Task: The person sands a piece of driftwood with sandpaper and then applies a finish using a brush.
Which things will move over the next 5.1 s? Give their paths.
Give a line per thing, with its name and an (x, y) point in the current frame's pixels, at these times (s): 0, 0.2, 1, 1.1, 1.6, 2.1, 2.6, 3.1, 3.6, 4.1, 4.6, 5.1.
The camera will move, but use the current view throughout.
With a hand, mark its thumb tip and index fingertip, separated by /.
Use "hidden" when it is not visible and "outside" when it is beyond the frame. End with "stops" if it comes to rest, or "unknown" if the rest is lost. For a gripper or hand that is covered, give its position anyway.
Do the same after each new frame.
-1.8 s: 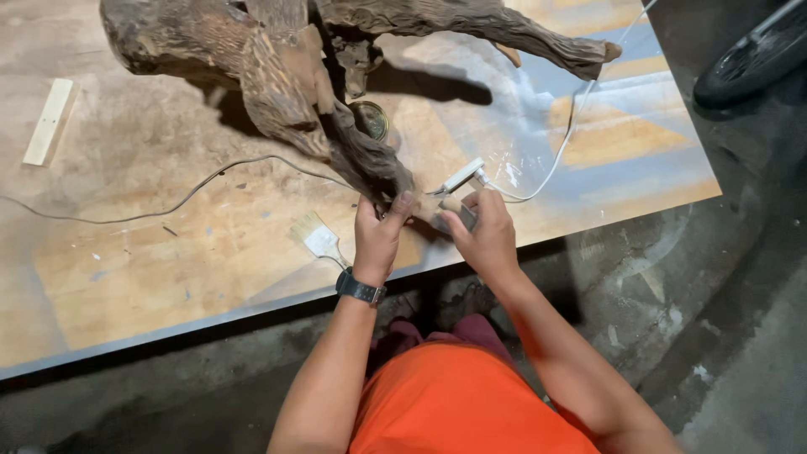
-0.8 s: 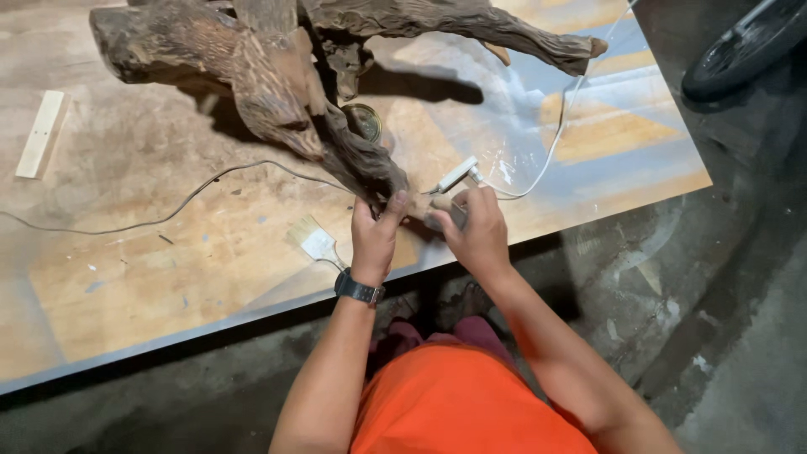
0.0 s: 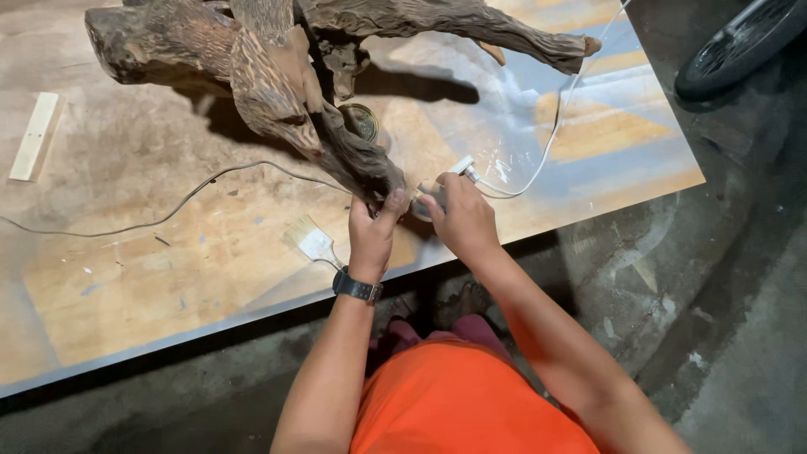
gray sandpaper piece: (429, 198) (436, 198) (448, 205) (443, 204) (438, 196) (441, 207) (433, 193) (444, 206) (435, 194) (443, 204) (434, 196) (440, 207)
right hand: (424, 199)/(440, 180) (427, 203)/(442, 185) (433, 214)/(452, 194) (430, 206)/(448, 187) (424, 201)/(442, 176) (425, 213)/(448, 181) (421, 198)/(443, 165) (429, 215)/(452, 182) (421, 200)/(449, 163) (427, 212)/(458, 174) (423, 197)/(456, 155) (427, 216)/(460, 167)

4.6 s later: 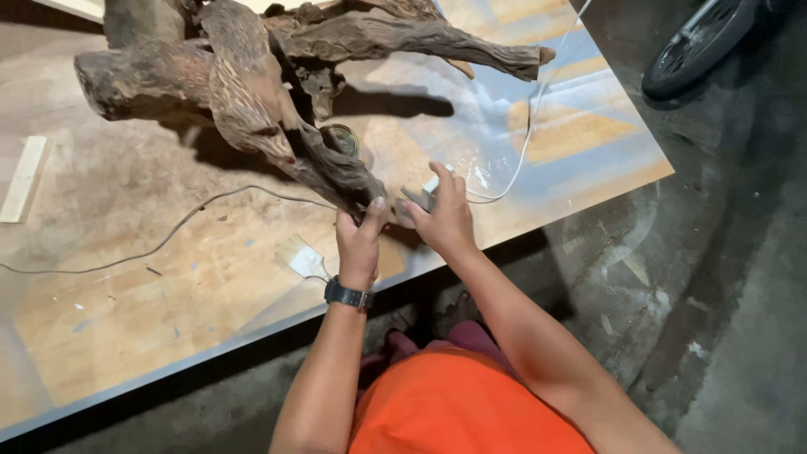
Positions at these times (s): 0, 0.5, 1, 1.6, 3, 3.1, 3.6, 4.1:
gray sandpaper piece: (415, 203) (422, 213) (421, 205) (432, 214) (431, 211) (426, 204) (421, 204) (429, 210)
right hand: (404, 204)/(432, 162) (410, 222)/(437, 174) (405, 213)/(436, 166) (417, 223)/(448, 178) (415, 219)/(444, 178) (411, 205)/(439, 162) (406, 208)/(434, 165) (416, 216)/(439, 177)

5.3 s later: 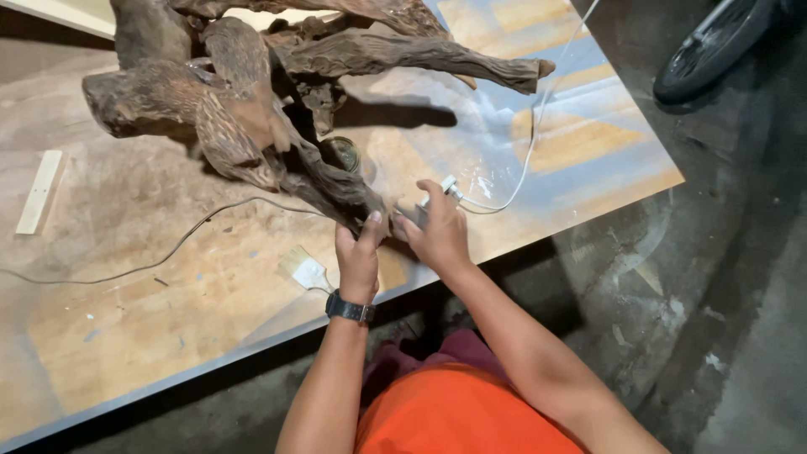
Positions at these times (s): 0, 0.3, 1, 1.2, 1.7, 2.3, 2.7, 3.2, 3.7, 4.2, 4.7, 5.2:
gray sandpaper piece: (410, 216) (416, 223) (414, 221) (418, 227) (421, 223) (425, 238) (425, 231) (428, 229) (432, 233) (431, 225) (433, 238) (434, 217)
large branching driftwood: (277, 106) (280, 108) (282, 110) (276, 107) (282, 105) (280, 95) (280, 87) (339, 98) (323, 90) (292, 81) (283, 75) (274, 80)
left hand: (379, 212)/(359, 197) (379, 213)/(360, 197) (380, 215)/(359, 196) (376, 214)/(355, 196) (382, 212)/(366, 197) (387, 217)/(385, 221) stops
right hand: (398, 220)/(418, 184) (406, 226)/(426, 189) (402, 224)/(425, 189) (407, 234)/(426, 204) (406, 227)/(436, 202) (406, 231)/(446, 218) (413, 227)/(449, 212) (413, 226)/(440, 219) (419, 229)/(439, 229) (415, 221)/(434, 222) (418, 233)/(439, 235) (419, 210)/(441, 207)

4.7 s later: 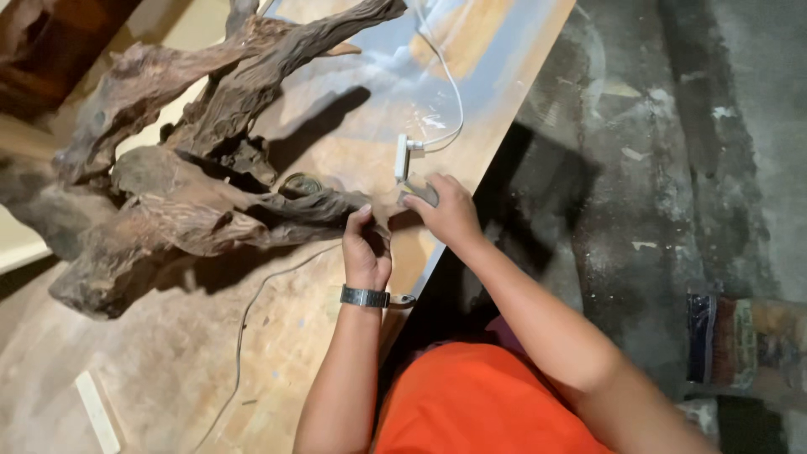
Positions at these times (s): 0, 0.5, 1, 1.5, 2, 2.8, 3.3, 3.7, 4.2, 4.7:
gray sandpaper piece: (420, 193) (406, 175) (420, 187) (408, 169) (408, 173) (420, 185) (405, 166) (410, 170) (419, 181) (414, 171)
large branching driftwood: (195, 164) (192, 175) (193, 177) (193, 176) (191, 182) (198, 177) stops
left hand: (369, 208)/(370, 202) (370, 212)/(369, 208) (368, 215)/(369, 210) (365, 213)/(366, 209) (364, 217)/(364, 214) (361, 205)/(366, 205) (361, 206)/(365, 208) (360, 213)/(366, 219) stops
right hand: (405, 199)/(422, 186) (390, 180)/(405, 162) (406, 194)/(420, 177) (393, 182)/(405, 162) (394, 185)/(402, 163) (405, 198)/(415, 175) (387, 181)/(396, 154) (390, 184)/(401, 159) (399, 191)/(413, 176) (392, 182)/(406, 163)

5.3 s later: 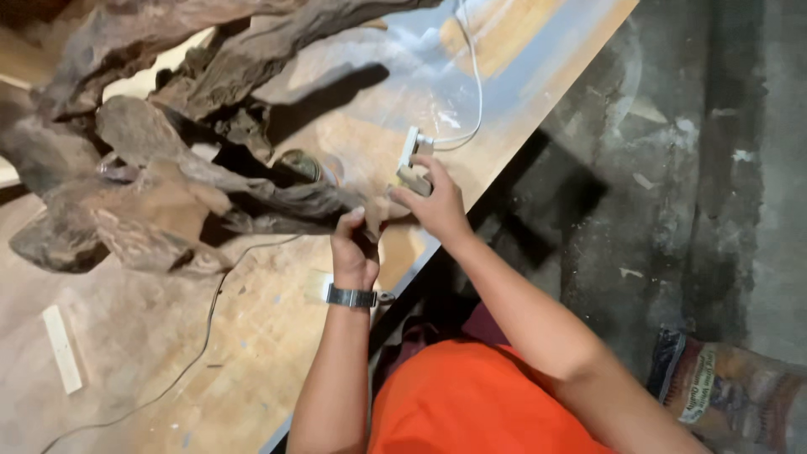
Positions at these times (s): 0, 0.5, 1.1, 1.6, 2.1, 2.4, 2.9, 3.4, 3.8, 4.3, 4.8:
gray sandpaper piece: (414, 183) (411, 196) (404, 188) (458, 146) (495, 267) (447, 342) (326, 376) (313, 355) (328, 333) (331, 325) (368, 314)
white paintbrush: (328, 290) (328, 290) (328, 290) (328, 290) (328, 290) (328, 290) (328, 290) (320, 310) (305, 310) (350, 324) (392, 361)
large branching driftwood: (177, 136) (168, 137) (245, 134) (186, 151) (145, 213) stops
left hand: (363, 207)/(367, 202) (364, 210)/(366, 200) (364, 203)/(368, 193) (365, 220)/(365, 229) (360, 362)/(358, 329) (387, 383)/(380, 356) (315, 387)/(320, 383) (301, 363)/(305, 359) (316, 339)/(316, 340) (317, 330)/(316, 333) (353, 320)/(349, 325)
right hand: (387, 189)/(411, 155) (388, 204)/(415, 166) (383, 197)/(418, 159) (444, 146)/(459, 146) (519, 242)/(458, 244) (455, 316)/(415, 332) (358, 325)/(363, 333) (361, 315)/(368, 303) (335, 296)/(346, 281) (389, 306)/(390, 296) (439, 342)/(437, 325)

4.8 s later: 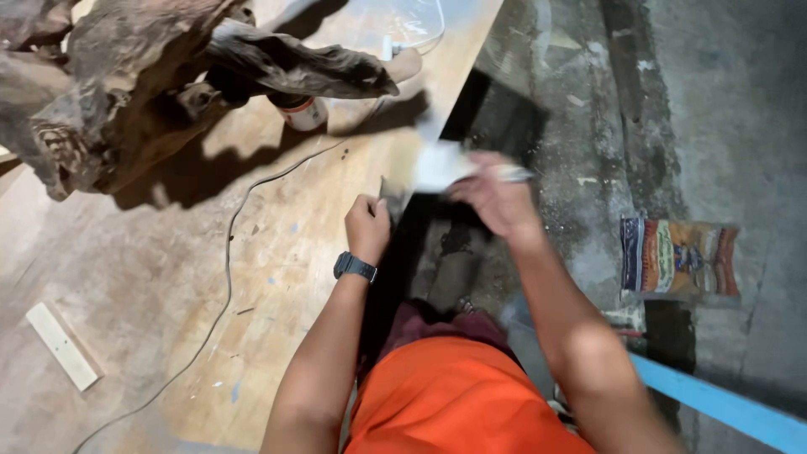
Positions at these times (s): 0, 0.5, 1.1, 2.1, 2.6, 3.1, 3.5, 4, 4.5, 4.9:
gray sandpaper piece: (392, 199) (396, 197) (283, 271) (137, 370) stops
white paintbrush: (448, 168) (445, 192) (342, 215) (385, 191) (417, 53) (437, 35) (438, 28) (427, 60) (455, 16) (426, 42)
left hand: (381, 203)/(378, 210) (383, 199)/(381, 205) (270, 278)/(271, 277) (307, 225)/(307, 222) (363, 112)/(348, 69) (355, 104)/(340, 54) (356, 107)/(343, 62) (360, 107)/(344, 65) (361, 98)/(343, 60) (352, 89)/(344, 45)
right hand: (476, 164)/(469, 155) (448, 190)/(447, 185) (342, 212)/(339, 208) (392, 180)/(387, 174) (413, 46)/(409, 38) (449, 11)/(438, 6) (446, 5)/(438, 0) (421, 50)/(410, 33) outside (425, 33)/(420, 16)

